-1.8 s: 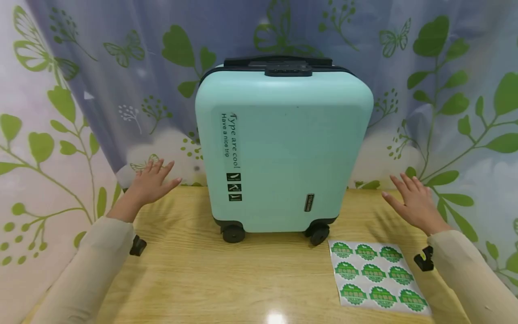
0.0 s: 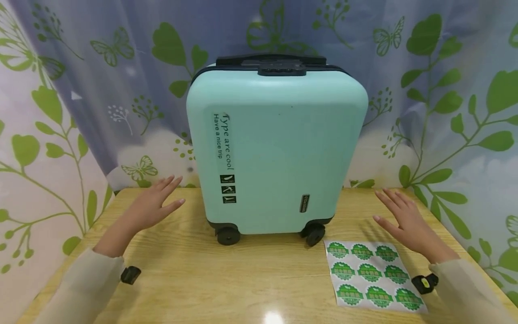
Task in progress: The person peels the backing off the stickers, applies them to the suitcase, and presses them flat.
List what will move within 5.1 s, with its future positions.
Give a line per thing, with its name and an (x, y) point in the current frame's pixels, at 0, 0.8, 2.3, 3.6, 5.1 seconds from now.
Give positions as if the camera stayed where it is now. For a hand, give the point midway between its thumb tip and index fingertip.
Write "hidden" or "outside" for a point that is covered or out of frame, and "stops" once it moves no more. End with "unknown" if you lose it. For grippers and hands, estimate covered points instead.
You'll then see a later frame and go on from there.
white sheet of green stickers: (371, 274) (371, 274) (371, 274) (371, 273) (355, 284)
round green sticker: (338, 250) (338, 250) (338, 250) (338, 249) (322, 259)
left hand: (187, 188) (195, 208) (257, 244) (347, 258) (328, 278)
right hand: (369, 202) (369, 214) (381, 230) (380, 246) (365, 262)

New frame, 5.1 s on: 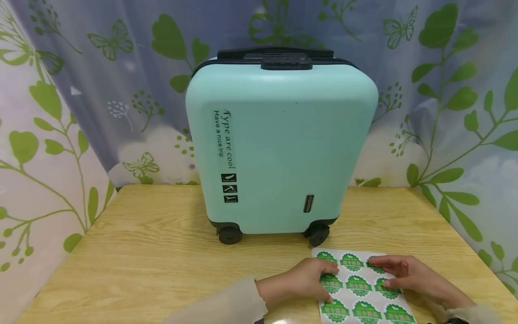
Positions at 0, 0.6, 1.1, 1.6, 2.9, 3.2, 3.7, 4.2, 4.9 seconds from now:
white sheet of green stickers: (359, 286) (325, 295) (306, 296) (286, 293) (283, 296) (286, 295) stops
round green sticker: (325, 260) (292, 269) (274, 271) (255, 270) stops
left hand: (332, 280) (298, 289) (278, 290) (261, 287) (251, 272) (246, 264) (244, 259) (246, 259) (247, 263)
right hand: (370, 264) (339, 271) (320, 272) (301, 270) (297, 274) (298, 270) (300, 266) (288, 257) (262, 257)

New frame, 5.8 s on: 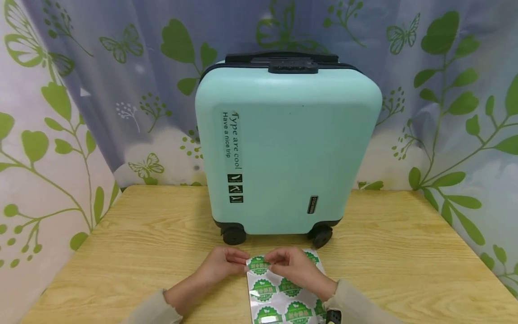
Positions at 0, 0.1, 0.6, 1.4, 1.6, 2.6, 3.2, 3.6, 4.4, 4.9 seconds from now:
left hand: (250, 257) (251, 258) (254, 253) (258, 253) (259, 253) (260, 256) (261, 255) (260, 254) (255, 252) (253, 252)

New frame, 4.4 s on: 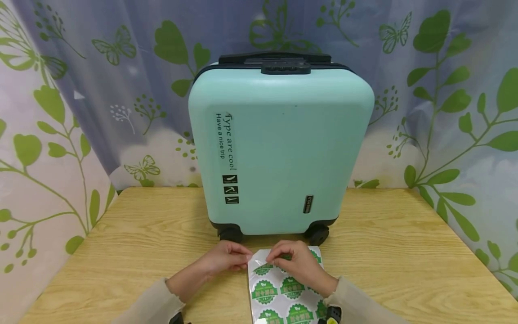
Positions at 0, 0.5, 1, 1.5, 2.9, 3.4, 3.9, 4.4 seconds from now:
white sheet of green stickers: (292, 287) (290, 288) (285, 289) (281, 291) stops
round green sticker: (264, 266) (264, 267) (271, 268) (271, 267) (281, 245) (283, 239) (282, 235) (282, 223)
left hand: (252, 252) (250, 253) (247, 251) (244, 253) (247, 251) (256, 244) (260, 234) (263, 222)
right hand: (267, 255) (267, 256) (271, 256) (273, 254) (281, 232) (283, 226) (281, 221) (284, 209)

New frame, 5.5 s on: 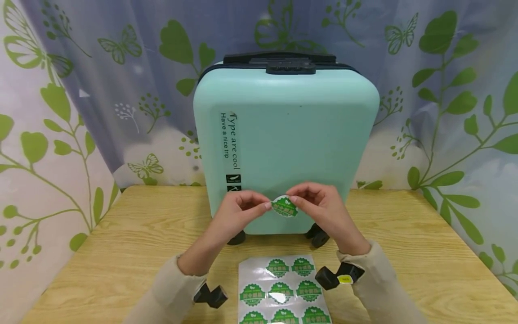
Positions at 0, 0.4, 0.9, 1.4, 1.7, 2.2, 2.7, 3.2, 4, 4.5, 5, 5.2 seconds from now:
round green sticker: (285, 206) (287, 203) (284, 194) (282, 185) (281, 183) (283, 177) (284, 172) (284, 164) (280, 153) (282, 144) (283, 135) (283, 130)
left hand: (271, 203) (273, 203) (269, 195) (268, 188) (267, 186) (268, 179) (268, 171) (270, 165) (266, 153) (268, 146) (270, 138) (270, 134)
right hand: (287, 195) (292, 192) (301, 185) (295, 189) (295, 186) (296, 181) (297, 175) (297, 167) (293, 156) (294, 149) (294, 141) (295, 136)

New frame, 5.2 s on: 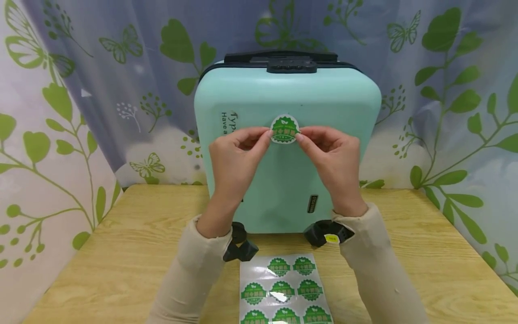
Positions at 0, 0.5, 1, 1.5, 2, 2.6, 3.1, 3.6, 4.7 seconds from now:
left hand: (271, 133) (265, 129) (266, 127) (267, 125) (266, 124) (264, 124) (264, 124) (262, 126) (269, 118)
right hand: (296, 136) (291, 131) stops

